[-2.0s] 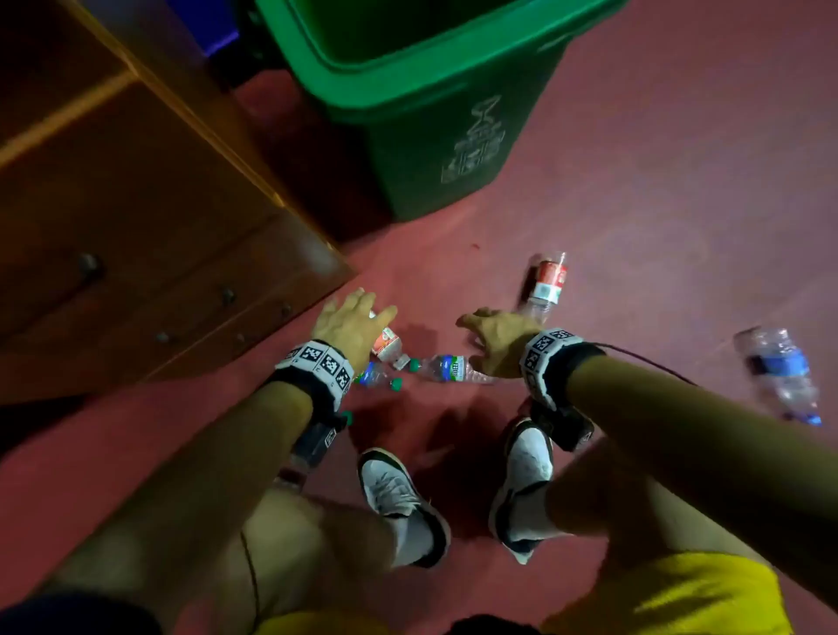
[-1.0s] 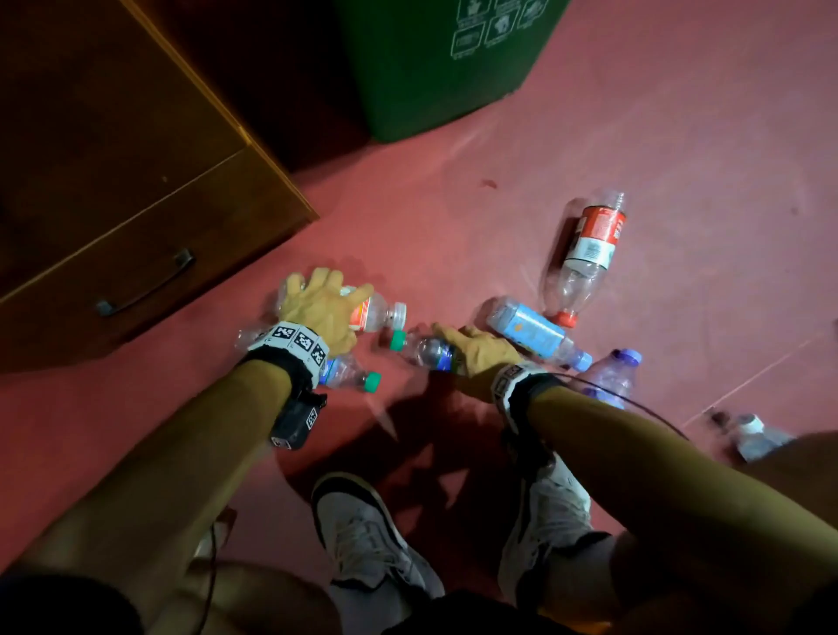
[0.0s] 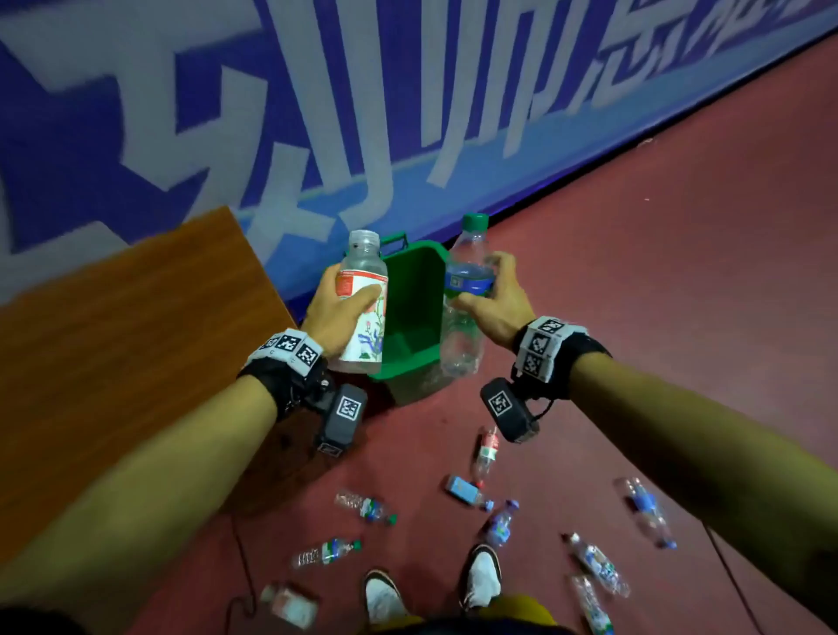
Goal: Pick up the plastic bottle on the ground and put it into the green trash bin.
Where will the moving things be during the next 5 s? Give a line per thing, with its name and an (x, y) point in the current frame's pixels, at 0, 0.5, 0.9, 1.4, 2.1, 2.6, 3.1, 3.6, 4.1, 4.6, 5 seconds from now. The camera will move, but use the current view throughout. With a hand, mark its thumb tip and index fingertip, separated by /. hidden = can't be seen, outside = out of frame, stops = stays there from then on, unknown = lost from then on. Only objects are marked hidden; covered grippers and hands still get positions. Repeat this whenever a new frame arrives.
white-capped bottle with red and white label: (361, 302) (371, 306) (387, 288) (383, 358) stops
clear green-capped bottle with blue-green label: (466, 295) (478, 268) (443, 255) (405, 337) stops
clear green-capped bottle with blue-green label: (327, 553) (327, 553) (327, 553) (327, 553) (327, 553) (327, 553) (327, 553) (327, 553) (324, 552) (322, 556) (311, 522)
clear green-capped bottle with blue-green label: (365, 508) (365, 508) (365, 508) (365, 508) (365, 508) (365, 508) (365, 508) (365, 508) (352, 501) (356, 496) (366, 441)
left hand: (383, 290)/(359, 274) (406, 294)/(379, 272) (399, 255)/(382, 236) (373, 236)/(351, 223) (369, 392)/(344, 349) (289, 541)/(267, 488) (248, 603)/(245, 547) (321, 573)/(317, 536) (334, 555)/(340, 536) (333, 565)/(342, 524) (338, 538)/(352, 482)
right hand: (450, 299)/(480, 265) (480, 269)/(507, 242) (434, 237)/(454, 215) (410, 232)/(427, 221) (428, 369)/(421, 314) (388, 499)/(379, 434) (316, 581)/(313, 517) (357, 542)/(352, 507) (365, 524)/(347, 503) (374, 510)/(348, 499) (392, 475)/(355, 446)

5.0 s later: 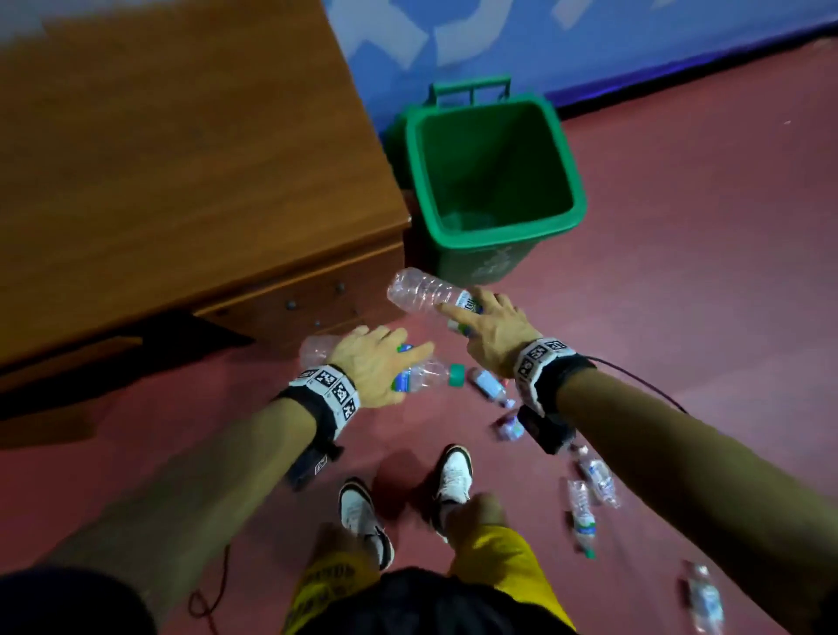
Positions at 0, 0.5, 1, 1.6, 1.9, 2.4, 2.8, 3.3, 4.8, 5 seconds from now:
clear green-capped bottle with blue-green label: (381, 365) (458, 205) (510, 67) hidden hidden hidden hidden hidden hidden hidden
clear green-capped bottle with blue-green label: (445, 301) (609, 129) (599, 33) hidden hidden hidden hidden hidden hidden hidden
small white-capped bottle with red and white label: (305, 439) (305, 439) (305, 439) (305, 439) (305, 439) (305, 439) (305, 439) (305, 439) (306, 433) (313, 409)
left hand: (408, 388)/(430, 337) (464, 248)/(514, 207) (500, 92)/(551, 81) (456, 102)/(487, 36) (469, 136)/(483, 68) (422, 347)/(424, 271) (329, 452)/(327, 378) (224, 507)/(217, 442) (335, 441)/(323, 433) (331, 424)/(330, 422)
right hand: (477, 340)/(440, 301) (634, 191)/(633, 120) (613, 65)/(618, 19) (551, 64)/(561, 3) (555, 134)/(564, 66) (534, 328)/(532, 249) (453, 427)/(439, 347) (324, 502)/(311, 426) (384, 422)/(379, 395) (397, 420)/(392, 393)

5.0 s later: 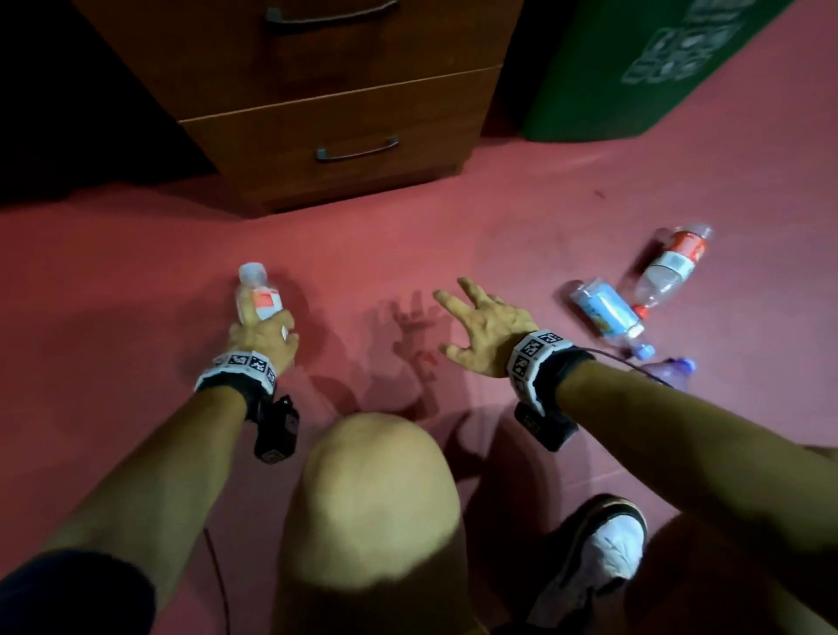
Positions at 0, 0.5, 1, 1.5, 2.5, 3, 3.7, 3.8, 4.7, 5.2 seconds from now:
small white-capped bottle with red and white label: (263, 308) (505, 253) (533, 274) (524, 238) outside outside outside stops
purple-capped bottle with purple label: (668, 374) (668, 374) (668, 383) (739, 346) hidden hidden (550, 45) stops
left hand: (297, 340)/(294, 338) (519, 292)/(561, 207) (582, 312)/(619, 241) (623, 263)/(659, 156) unknown
right hand: (441, 343)/(435, 285) (574, 332)/(598, 278) (628, 384)/(654, 373) (703, 363)/(727, 342) unknown

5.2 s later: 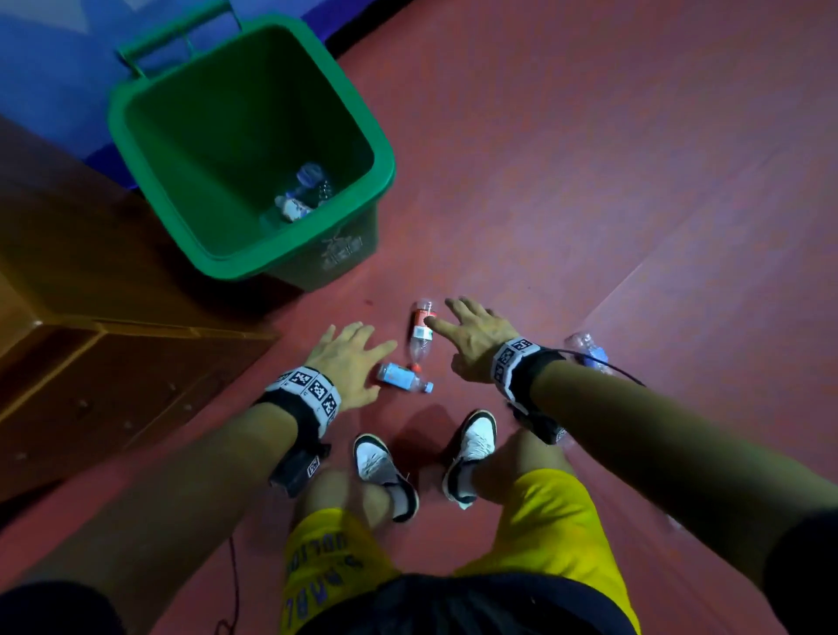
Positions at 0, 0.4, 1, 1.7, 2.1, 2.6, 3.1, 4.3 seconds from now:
small bottle with light blue label and cap: (405, 378) (405, 378) (408, 385) (393, 309) (360, 301) (227, 224) (105, 22) (301, 308)
red-capped bottle with red label: (420, 333) (420, 333) (424, 336) (449, 277) (471, 239) (369, 44) outside (374, 278)
left hand: (376, 388)/(391, 336) (395, 384)/(407, 355) (395, 397)/(412, 372) (385, 332)/(393, 294) (344, 345)/(360, 263) (180, 305)/(259, 204) (78, 80)/outside (529, 449)/(514, 343)
right hand: (457, 359)/(429, 313) (448, 340)/(418, 320) (421, 337)/(414, 328) (445, 295)/(430, 266) (462, 264)/(428, 210) (391, 130)/outside outside (699, 430)/(686, 309)

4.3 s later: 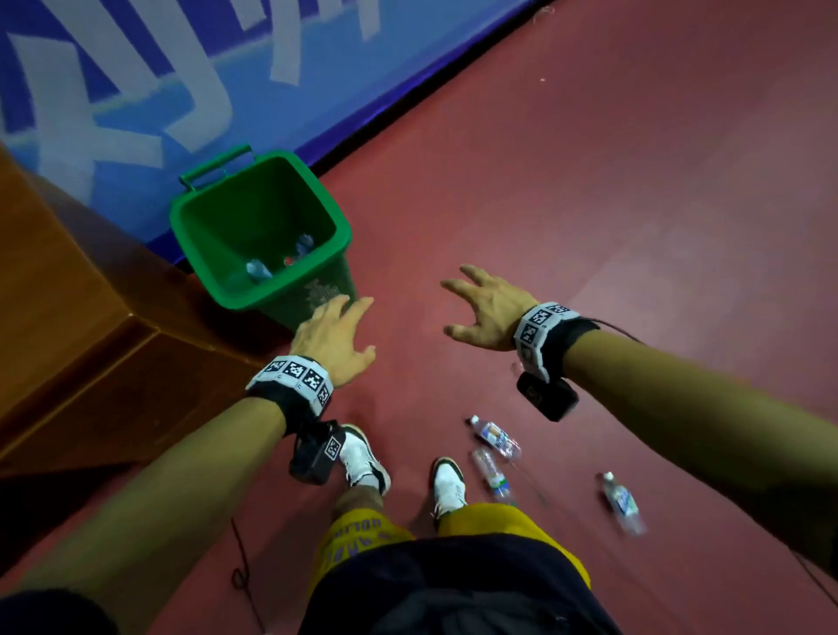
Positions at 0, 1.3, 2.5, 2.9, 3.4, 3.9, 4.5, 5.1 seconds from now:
clear green-capped bottle with blue-green label: (492, 474) (492, 474) (492, 474) (492, 479) (485, 469) (470, 441) (380, 420) (277, 442)
white-capped bottle with colorful picture label: (494, 436) (494, 436) (494, 436) (494, 436) (489, 434) (503, 415) (468, 415) (405, 404)
left hand: (372, 346)/(365, 296) (519, 551)/(493, 495) (511, 481)/(478, 462) (500, 469)/(479, 453) (501, 470)/(476, 444) (496, 435)/(451, 413) (443, 468)/(364, 418) (332, 516)/(242, 456)
right hand: (444, 326)/(443, 275) (603, 541)/(583, 475) (529, 460)/(517, 434) (508, 459)/(489, 430) (504, 459)/(483, 437) (534, 447)/(506, 400) (503, 474)/(469, 410) (434, 447)/(381, 377)

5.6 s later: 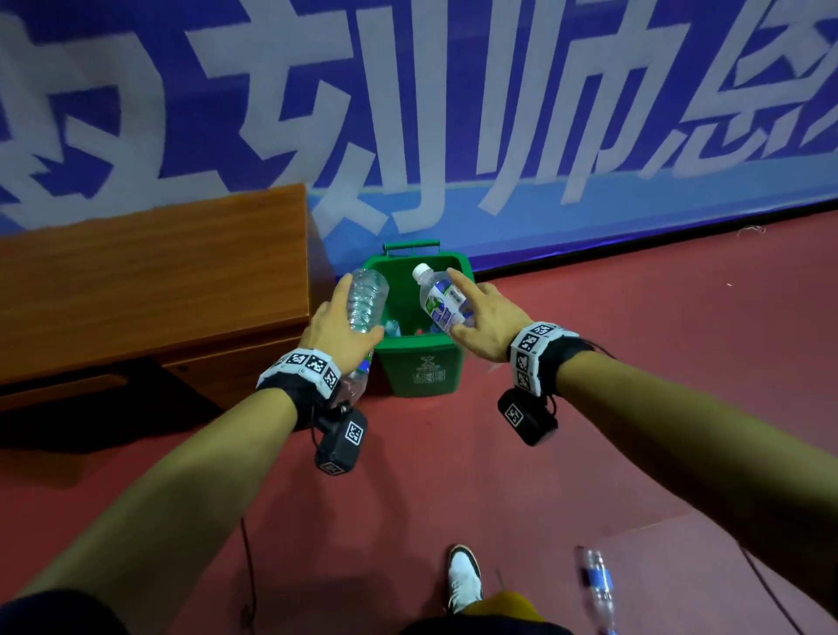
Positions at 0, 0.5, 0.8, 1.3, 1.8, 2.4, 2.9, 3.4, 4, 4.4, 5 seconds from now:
clear green-capped bottle with blue-green label: (359, 334) (365, 266) (366, 224) hidden hidden hidden hidden hidden hidden hidden hidden
white-capped bottle with colorful picture label: (446, 305) (440, 252) (412, 228) (381, 259) hidden hidden hidden hidden hidden hidden hidden
left hand: (379, 326)/(344, 272) (376, 253)/(355, 229) (375, 207)/(355, 191) (386, 232)/(376, 204) (478, 286)/(485, 247) (636, 476)/(660, 421) (686, 613)/(724, 557) outside outside outside (590, 614)/(618, 612)
right hand: (454, 323)/(454, 265) (435, 254)/(439, 224) (412, 216)/(427, 193) (434, 230)/(452, 203) (524, 288)/(552, 261) (706, 508)/(735, 468) outside outside outside outside outside

